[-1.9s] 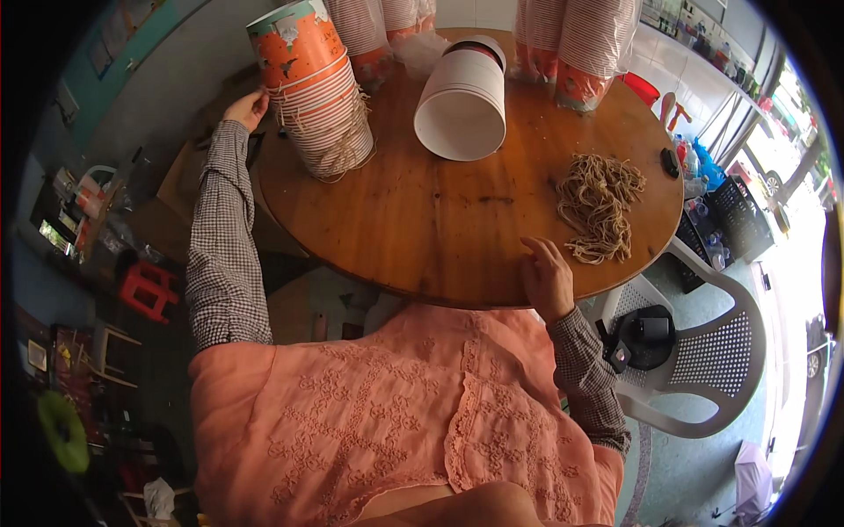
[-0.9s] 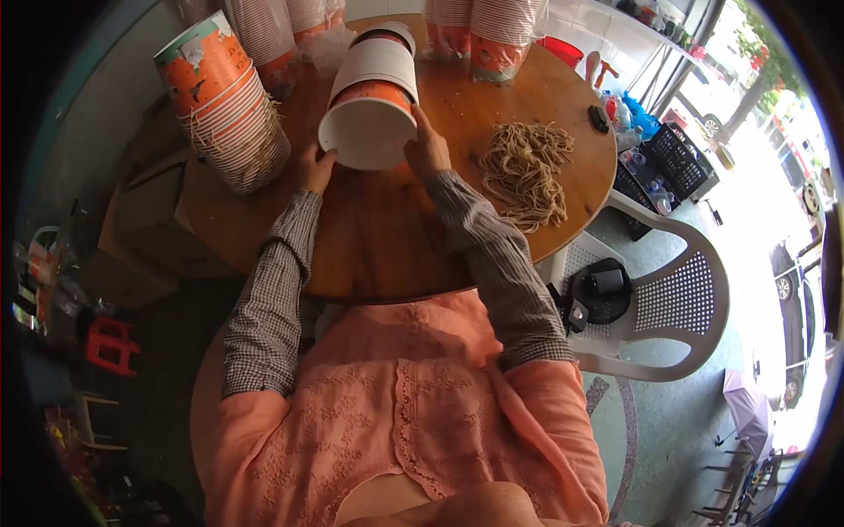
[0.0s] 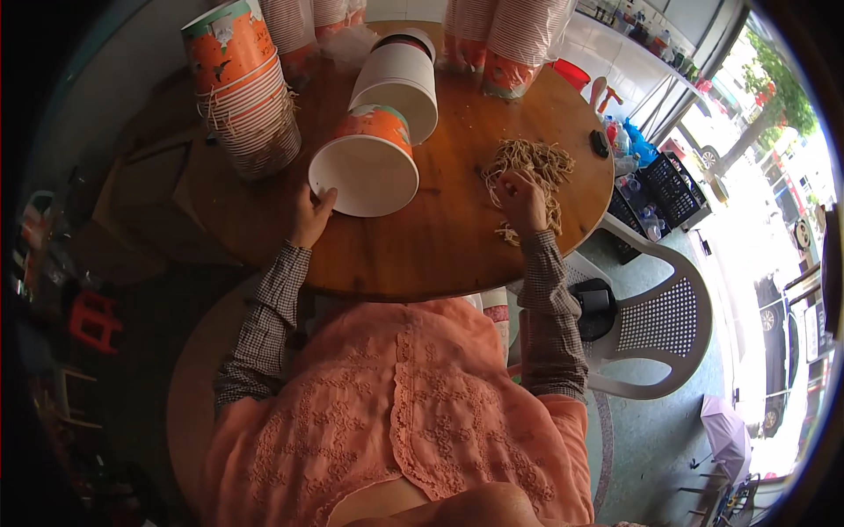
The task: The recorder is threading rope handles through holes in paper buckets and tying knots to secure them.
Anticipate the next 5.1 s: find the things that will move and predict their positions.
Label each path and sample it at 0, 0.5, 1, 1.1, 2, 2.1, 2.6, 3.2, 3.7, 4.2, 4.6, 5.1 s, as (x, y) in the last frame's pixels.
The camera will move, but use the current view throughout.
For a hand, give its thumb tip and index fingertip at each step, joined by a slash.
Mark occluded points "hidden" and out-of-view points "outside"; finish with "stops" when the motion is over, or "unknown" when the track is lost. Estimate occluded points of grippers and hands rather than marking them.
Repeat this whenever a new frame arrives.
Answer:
orange paper bucket: (367, 163) (367, 164) (464, 174) stops
single twine rope handle: hidden hidden hidden hidden (472, 225) (475, 230) (463, 246) (493, 215) (507, 215) (488, 222) (470, 220) (475, 220)
bundle of twine ropes: (531, 178) (531, 178) (528, 174) (531, 175) (482, 232) (474, 246) (504, 243) (538, 169) (547, 216) stops
left hand: (335, 189)/(328, 179) (338, 195)/(334, 195) (329, 208)/(320, 189) (329, 213)/(323, 192) (398, 261)/(408, 263) (403, 267)/(415, 269) (422, 264)/(424, 260) (412, 257)/(418, 251) (419, 257)/(424, 253) (468, 238)/(458, 243) (446, 224)/(440, 226) (446, 225)/(443, 223)
right hand: (502, 181)/(503, 178) (498, 205)/(503, 203) (496, 190)/(502, 192) (501, 184)/(505, 185) (436, 253)/(431, 252) (429, 265)/(423, 261) (458, 254)/(454, 237) (527, 186)/(524, 180) (482, 244)/(486, 236) (474, 242)/(469, 238) (511, 212)/(504, 207) (459, 229)/(455, 225)

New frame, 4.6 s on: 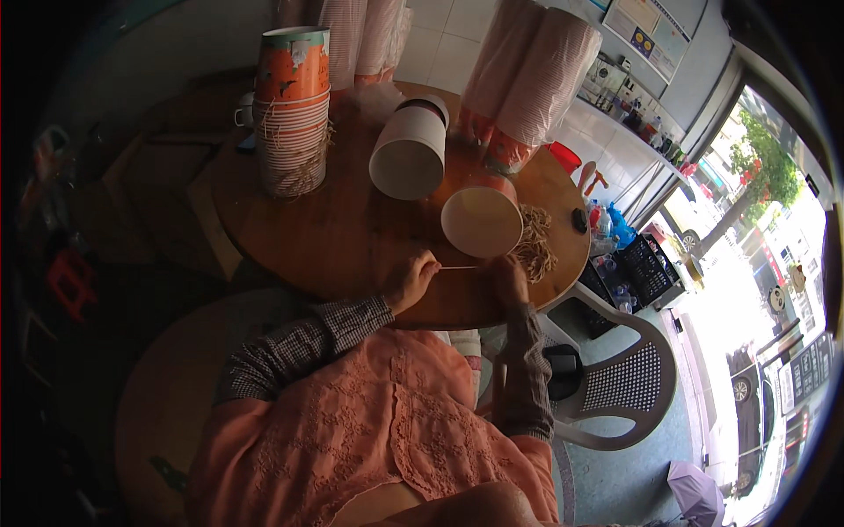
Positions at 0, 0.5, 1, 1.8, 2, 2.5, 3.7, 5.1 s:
orange paper bucket: (483, 216) (483, 216) (485, 214) (413, 212) (416, 211) (416, 214) (377, 258) (395, 263)
single twine rope handle: (459, 267) (465, 265) (504, 265) (458, 259) (458, 259) (459, 261) (452, 298) (464, 294)
left hand: (440, 266)/(434, 268) (440, 266)/(438, 264) (482, 263)/(486, 238) (386, 246)/(384, 269) (389, 247)/(390, 271) (400, 263)/(398, 278) (395, 345)/(397, 341) (400, 353)/(404, 355)
right hand: (494, 266)/(488, 261) (451, 272)/(447, 268) (528, 247)/(526, 243) (418, 284)/(418, 278) (413, 287)/(414, 280) (415, 288)/(416, 281) (428, 325)/(428, 321) (435, 341)/(434, 332)

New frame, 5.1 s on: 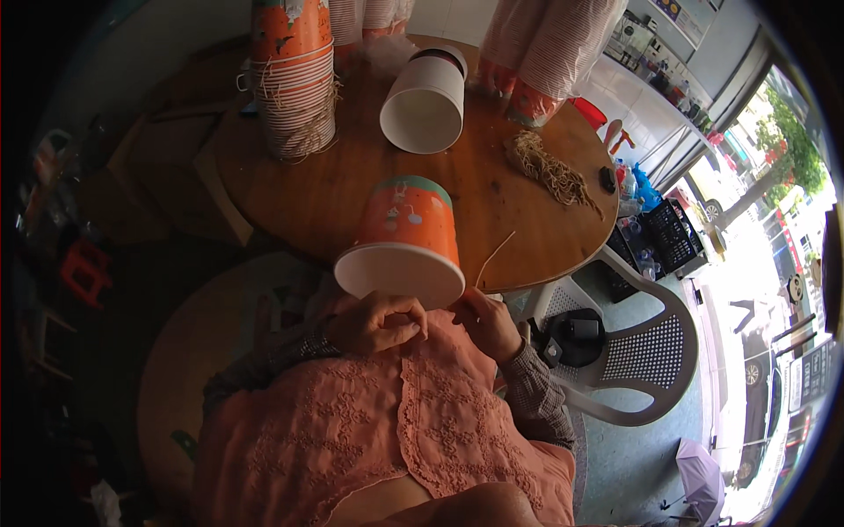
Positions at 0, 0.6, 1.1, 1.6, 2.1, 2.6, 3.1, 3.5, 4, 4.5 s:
orange paper bucket: (404, 245) (412, 281) (391, 241) (407, 233) (405, 229) (417, 237) (416, 236) (422, 229) (419, 231) (420, 250)
single twine rope handle: (489, 260) (439, 355) (459, 305) (464, 221) (483, 224) (472, 230) (477, 235) (486, 228) (481, 251) (470, 294)
left hand: (417, 328)/(421, 329) (429, 323)/(439, 327) (484, 260)/(489, 266) (469, 197)/(470, 195) (474, 222)/(479, 228) (479, 201)/(479, 198) (480, 186)/(480, 181) (490, 230)/(495, 234) (474, 254)/(474, 260) (473, 297)/(468, 295)
right hand: (456, 310)/(455, 300) (459, 354)/(445, 354) (489, 308)/(482, 299) (511, 206)/(511, 201) (499, 185)/(497, 177) (489, 198)/(489, 187) (493, 194)/(493, 191) (499, 199)/(500, 194) (499, 224)/(502, 217) (479, 285)/(485, 277)

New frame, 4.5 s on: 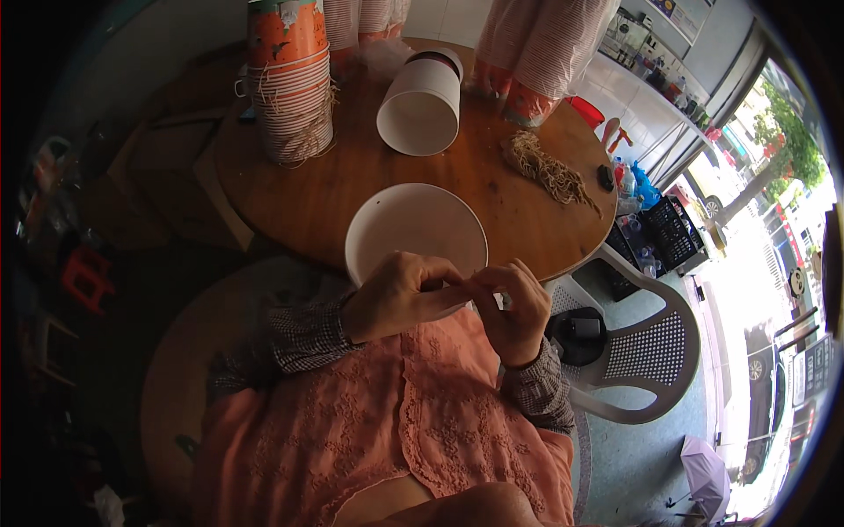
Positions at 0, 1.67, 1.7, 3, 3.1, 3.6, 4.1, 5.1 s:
orange paper bucket: (417, 249) (433, 265) stops
single twine rope handle: (467, 292) (471, 294) (470, 291) (456, 258) (459, 261) (463, 284) (465, 288) (481, 274)
left hand: (470, 295)/(466, 294) (465, 254)/(473, 241) (465, 254)/(474, 240) (440, 255)/(446, 246) (442, 257)/(449, 249) (455, 267)/(456, 261) (448, 249)/(459, 259) (455, 268)/(455, 265)
right hand: (476, 283)/(482, 275) (482, 259)/(485, 246) (480, 255)/(483, 243) (465, 268)/(470, 262) (467, 269)/(472, 261) (471, 266)/(476, 263) (471, 264)/(469, 256) (501, 244)/(498, 243)

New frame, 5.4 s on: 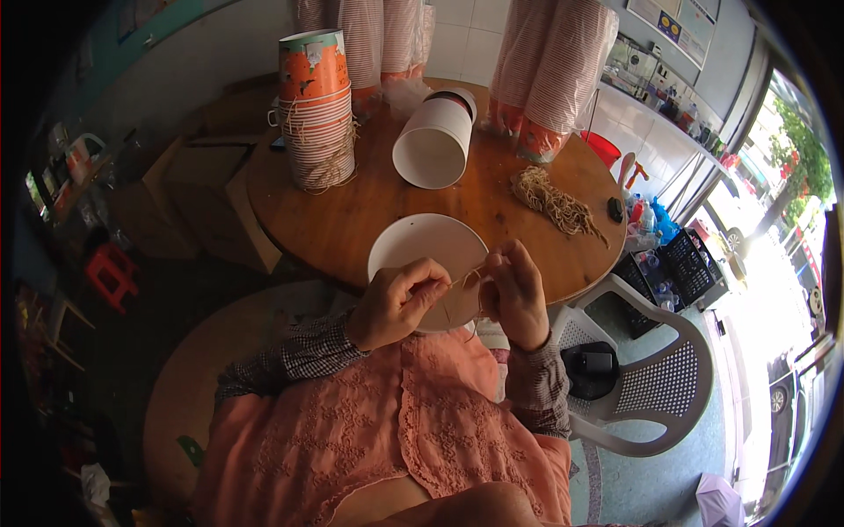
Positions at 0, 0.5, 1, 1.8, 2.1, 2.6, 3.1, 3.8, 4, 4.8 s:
orange paper bucket: (429, 271) (433, 265) (438, 269) (454, 218) (452, 217) (429, 238) (423, 298) stops
single twine rope handle: (464, 281) (466, 298) (511, 255) (469, 181) (470, 169) (492, 156) (450, 220) (477, 226) (478, 239) (467, 272)
left hand: (445, 289)/(446, 289) (473, 281)/(473, 268) (452, 331)/(446, 328) (423, 229)/(437, 215) (451, 232)/(450, 223) (380, 201)/(382, 194) (443, 224)/(452, 215) (454, 241)/(455, 237) (468, 262)/(471, 244) (458, 282)/(460, 292)
right hand: (495, 257)/(493, 262) (489, 255)/(489, 250) (611, 162)/(607, 154) (492, 117)/(473, 109) (472, 89)/(457, 85) (551, 126)/(535, 117) (478, 175)/(462, 165) (516, 215)/(507, 209) (514, 224)/(505, 220) (529, 257)/(525, 243)

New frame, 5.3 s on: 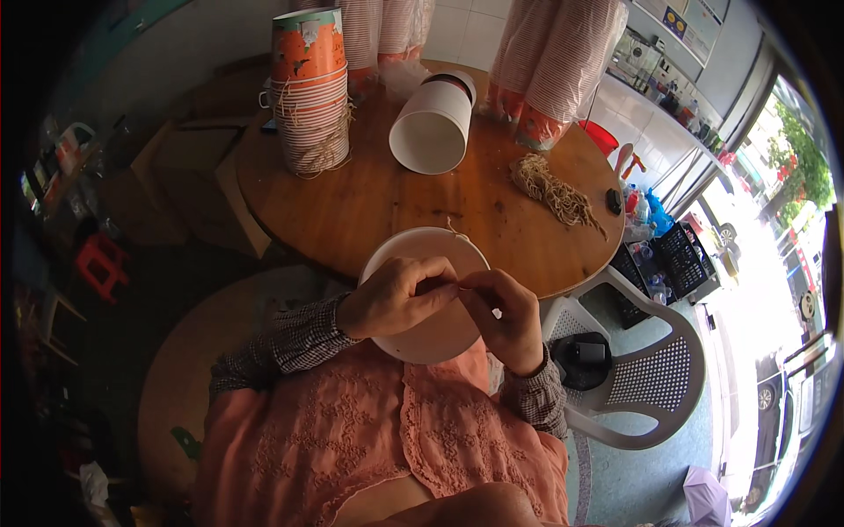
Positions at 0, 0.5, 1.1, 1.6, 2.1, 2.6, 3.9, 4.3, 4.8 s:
orange paper bucket: (426, 295) (424, 294) (425, 294) (416, 250) (397, 216) (400, 214) (421, 211) stops
single twine rope handle: (462, 271) (459, 273) (453, 279) (463, 211) (430, 241) (435, 239) (418, 204) (438, 185) (443, 198)
left hand: (457, 293)/(455, 289) (449, 277)/(436, 293) (441, 290)/(439, 284) (397, 305)/(402, 289) (413, 243)/(422, 214) (419, 241)/(428, 220) (425, 189)/(422, 187) (432, 210)/(434, 201) (431, 211)/(435, 210)
right hand: (467, 295)/(469, 283) (467, 290)/(470, 288) (460, 296)/(462, 290) (485, 218)/(484, 221) (442, 249)/(447, 246) (444, 249)/(450, 244) (432, 216)/(425, 211) (443, 199)/(441, 199) (462, 188)/(455, 183)

